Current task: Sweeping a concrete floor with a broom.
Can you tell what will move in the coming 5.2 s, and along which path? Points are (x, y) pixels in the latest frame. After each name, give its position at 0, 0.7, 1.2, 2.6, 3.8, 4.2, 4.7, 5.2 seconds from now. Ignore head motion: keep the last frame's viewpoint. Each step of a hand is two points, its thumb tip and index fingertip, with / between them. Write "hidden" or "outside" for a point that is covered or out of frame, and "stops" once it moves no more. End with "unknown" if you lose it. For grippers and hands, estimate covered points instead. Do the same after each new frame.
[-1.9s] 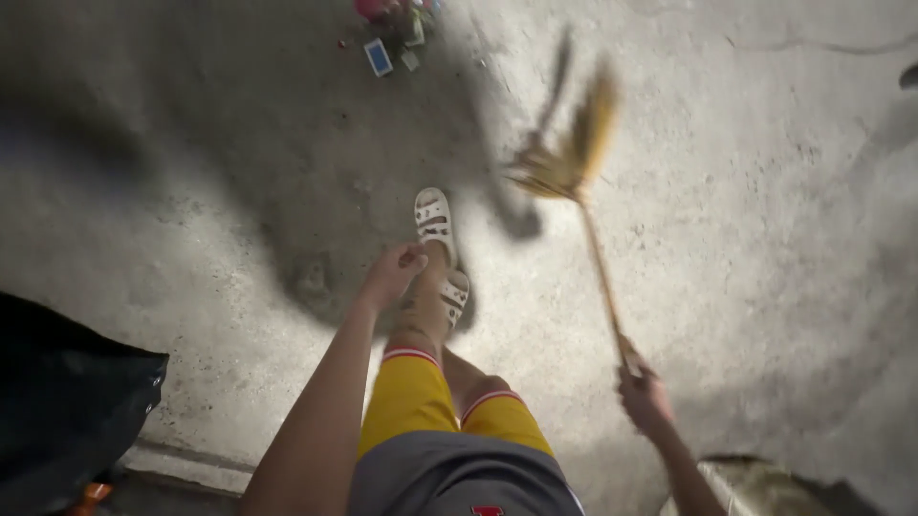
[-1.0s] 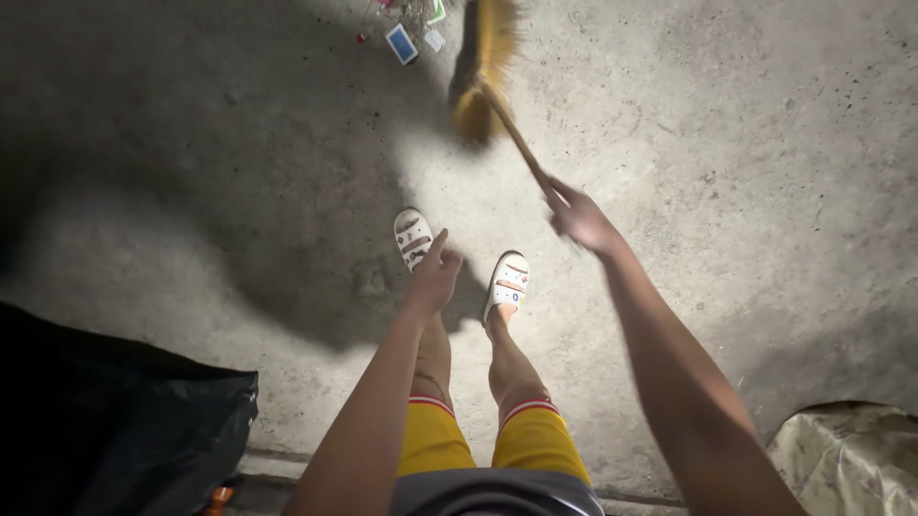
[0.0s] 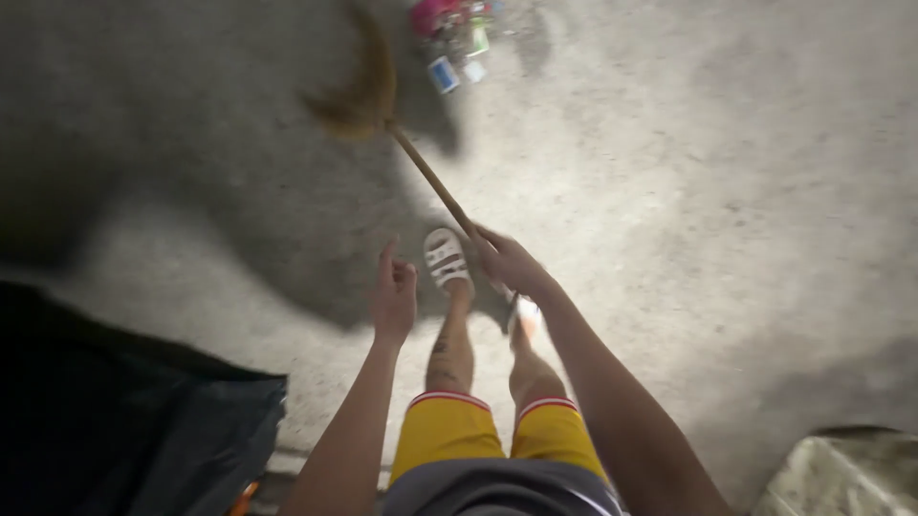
straw broom with wooden handle: (393, 129) (623, 166) (524, 63) (579, 129) outside outside (118, 4) outside
left hand: (409, 273)/(391, 241) (504, 270)/(478, 249) (517, 247)/(488, 229) (432, 362)/(425, 314) (510, 227)/(509, 197) (372, 169)/(368, 152) (142, 26)/(170, 28) (200, 58)/(230, 57)
right hand: (479, 254)/(473, 232) (610, 185)/(610, 183) (619, 163)/(614, 151) (685, 318)/(675, 280) (689, 101)/(684, 87) (475, 160)/(464, 141) (243, 65)/(240, 68) (384, 48)/(403, 37)

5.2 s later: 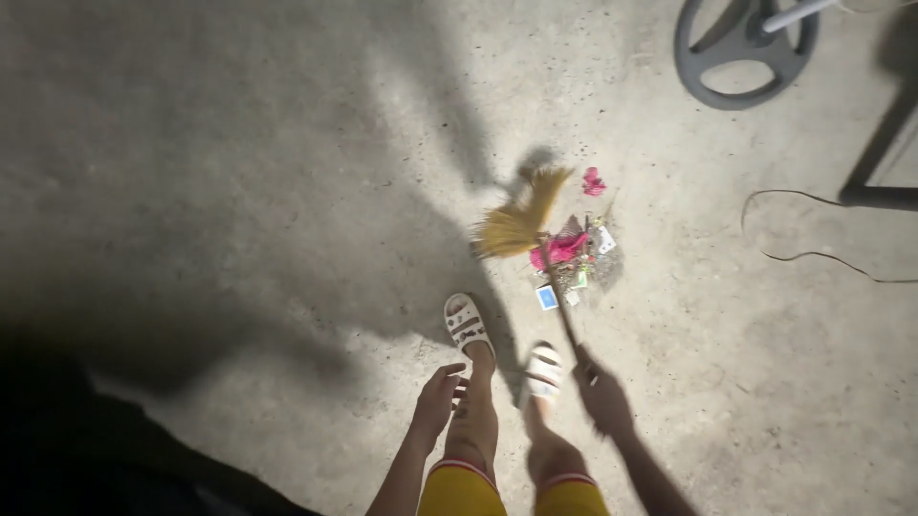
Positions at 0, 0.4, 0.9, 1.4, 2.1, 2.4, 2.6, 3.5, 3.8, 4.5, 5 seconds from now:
straw broom with wooden handle: (542, 244) (520, 155) (640, 214) (634, 262) (610, 249) (483, 283) (490, 286) (500, 321) (480, 257) outside outside
left hand: (455, 378)/(467, 367) (463, 353)/(475, 343) (503, 366)/(511, 356) (533, 378)/(539, 368) (533, 390)/(542, 381) (506, 391)/(501, 370) (493, 391)/(488, 370) (389, 414)/(406, 372) (156, 435)/(200, 388) outside outside
right hand: (573, 368)/(580, 350) (554, 262)/(553, 258) (683, 335)/(676, 319) (664, 320)/(657, 332) (621, 359)/(618, 346) (517, 388)/(516, 359) (522, 341)/(521, 319) (619, 413)/(599, 376) (567, 372)/(562, 333) outside outside

